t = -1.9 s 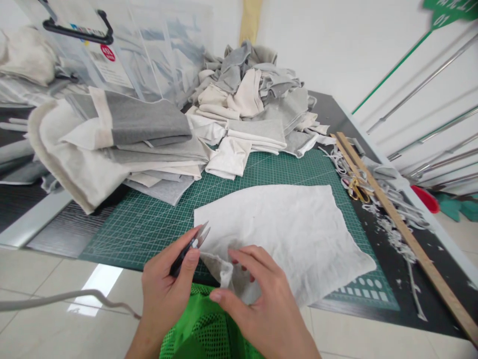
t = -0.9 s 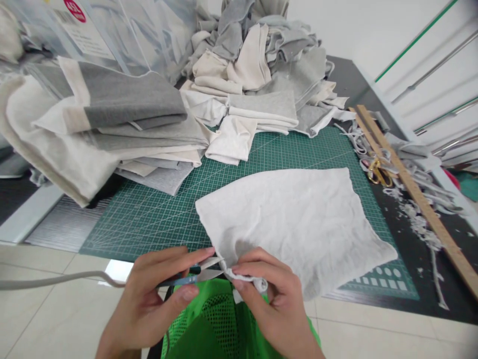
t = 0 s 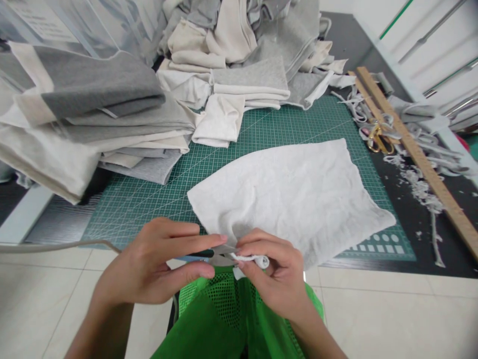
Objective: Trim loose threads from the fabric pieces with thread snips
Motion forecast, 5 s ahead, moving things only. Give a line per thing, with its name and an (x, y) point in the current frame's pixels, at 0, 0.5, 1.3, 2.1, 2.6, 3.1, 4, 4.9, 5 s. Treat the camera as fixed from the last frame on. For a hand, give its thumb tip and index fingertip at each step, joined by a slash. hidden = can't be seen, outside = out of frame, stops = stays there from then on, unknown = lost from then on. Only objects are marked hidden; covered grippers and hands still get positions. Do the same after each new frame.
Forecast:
blue-handled thread snips: (208, 257) (212, 255) (216, 255) (214, 250) (210, 246) (211, 252) (198, 276) (238, 266) (239, 266)
light grey curved fabric piece: (285, 201) (287, 202) (290, 199) (289, 199) (292, 198) (299, 200) (310, 204) (305, 204) (305, 205)
left hand: (212, 265)/(228, 239) (215, 265)/(229, 240) (218, 264)/(230, 241) (219, 255)/(229, 235) (227, 253)/(234, 223) (231, 245)/(239, 246) (215, 277)/(220, 223) (244, 272)/(254, 244) (246, 275)/(255, 245)
right hand: (236, 258)/(231, 259) (239, 259)/(235, 260) (243, 261)/(242, 259) (233, 257)/(232, 254) (237, 261)/(240, 262) (231, 268)/(240, 241) (253, 250)/(249, 245) (254, 254)/(254, 259) (254, 253)/(254, 259)

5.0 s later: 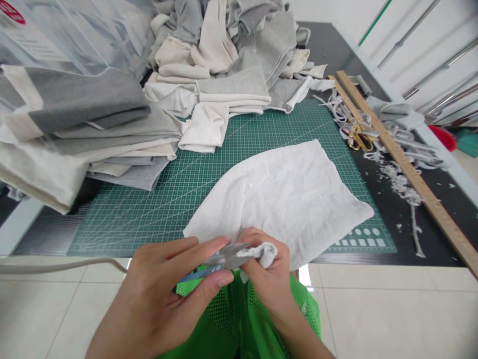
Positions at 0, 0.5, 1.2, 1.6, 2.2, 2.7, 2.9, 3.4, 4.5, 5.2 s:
blue-handled thread snips: (214, 263) (218, 263) (222, 260) (219, 253) (220, 223) (219, 192) (219, 183) (219, 180) (214, 187) (201, 182)
light grey curved fabric piece: (279, 202) (280, 201) (278, 202) (277, 202) (286, 204) (293, 199) (294, 198) (294, 198) (280, 202) (280, 202)
left hand: (222, 272)/(230, 243) (221, 272)/(227, 246) (226, 265)/(233, 247) (228, 257)/(236, 243) (232, 225)/(242, 220) (231, 189)/(237, 193) (231, 178)/(232, 195) (233, 176)/(231, 196) (225, 188)/(222, 184) unknown
right hand: (233, 252)/(231, 257) (233, 253)/(233, 260) (236, 255)/(235, 256) (234, 248)/(235, 256) (239, 219)/(236, 224) (235, 182)/(232, 191) (234, 174)/(233, 184) (236, 173)/(235, 186) (313, 106)/(317, 104) (393, 100)/(391, 103)

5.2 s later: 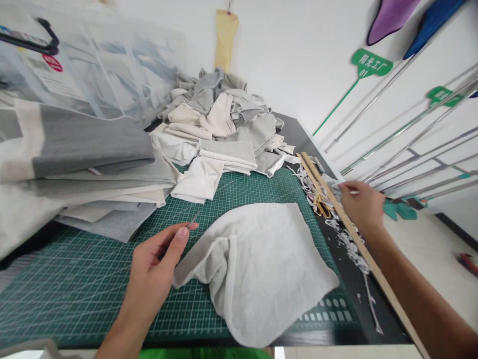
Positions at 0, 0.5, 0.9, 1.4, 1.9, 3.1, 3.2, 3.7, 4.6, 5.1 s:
blue-handled thread snips: (189, 240) (181, 236) (187, 238) (187, 242) (200, 263) hidden hidden hidden hidden hidden
light grey curved fabric piece: (258, 265) (258, 265) (258, 265) (265, 264) (266, 255) (265, 247) (264, 245) stops
right hand: (337, 187)/(336, 188) (378, 251)/(367, 248) (350, 233)/(344, 220) (215, 248)/(215, 242) (223, 262)/(230, 254) (236, 274)/(245, 264) (237, 274)/(246, 265) (240, 274)/(251, 270) (239, 283)/(251, 269) (241, 281)/(252, 269)

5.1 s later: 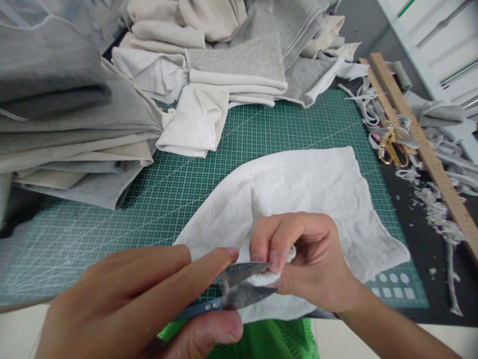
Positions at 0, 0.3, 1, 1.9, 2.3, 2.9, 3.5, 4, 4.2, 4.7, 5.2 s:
blue-handled thread snips: hidden (221, 292) (220, 283) (219, 266) (234, 248) (233, 241) (215, 228) (220, 235) (220, 233) (213, 228) (204, 227)
light grey curved fabric piece: (294, 213) (295, 213) (296, 218) (301, 217) (313, 221) (325, 234) (314, 233) (307, 246) stops
right hand: (256, 299)/(279, 285) (257, 301)/(279, 286) (255, 281)/(267, 262) (254, 274)/(265, 247) (268, 255)/(272, 236) (267, 243)/(273, 238) (265, 246)/(258, 235) (344, 187)/(344, 177) (335, 184)/(330, 185) outside outside

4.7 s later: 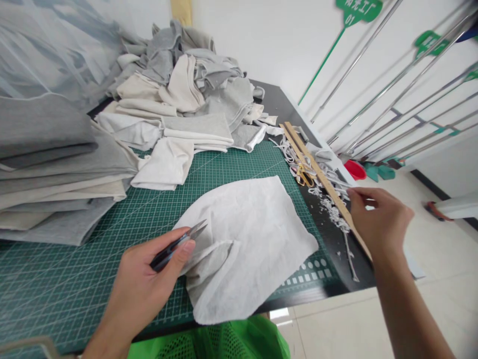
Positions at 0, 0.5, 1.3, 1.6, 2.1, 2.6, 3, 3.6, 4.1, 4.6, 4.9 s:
blue-handled thread snips: (179, 243) (171, 242) (173, 245) (179, 259) (182, 296) (191, 292) (193, 293) (193, 294) (194, 288) (195, 278) (181, 267)
light grey curved fabric piece: (245, 241) (245, 241) (243, 235) (243, 233) (244, 232) stops
left hand: (193, 242)/(190, 231) (185, 238)/(183, 228) (186, 244)/(188, 233) (191, 260)/(197, 243) (186, 304)/(200, 269) (201, 292)/(207, 269) (199, 294)/(208, 270) (197, 297)/(215, 275) (204, 288)/(221, 270) (208, 272)/(219, 266) (191, 264)/(200, 254)
right hand: (349, 192)/(347, 190) (343, 205)/(344, 199) (222, 248)/(218, 245) (219, 261)/(220, 257) (214, 283)/(221, 273) (216, 285)/(221, 280) (216, 288)/(223, 278) (217, 289)/(224, 282) (216, 286)/(224, 279) (218, 273)/(225, 270) (219, 267)/(223, 265)

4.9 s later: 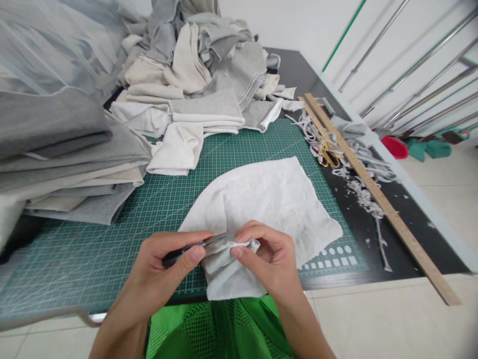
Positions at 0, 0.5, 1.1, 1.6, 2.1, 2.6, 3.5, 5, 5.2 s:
light grey curved fabric piece: (260, 214) (251, 223) (251, 223) (251, 223) (251, 223) (251, 217) (251, 218) (257, 217) (257, 218)
left hand: (204, 245)/(212, 236) (207, 247)/(210, 231) (202, 245)/(206, 229) (197, 248)/(201, 229) (195, 248)/(198, 231) (196, 254)/(198, 234) (198, 251)/(200, 233) (196, 256)/(200, 235) (197, 255)/(198, 236)
right hand: (231, 249)/(235, 247) (287, 212)/(283, 209) (290, 198)/(286, 203) (377, 198)/(371, 191) unknown

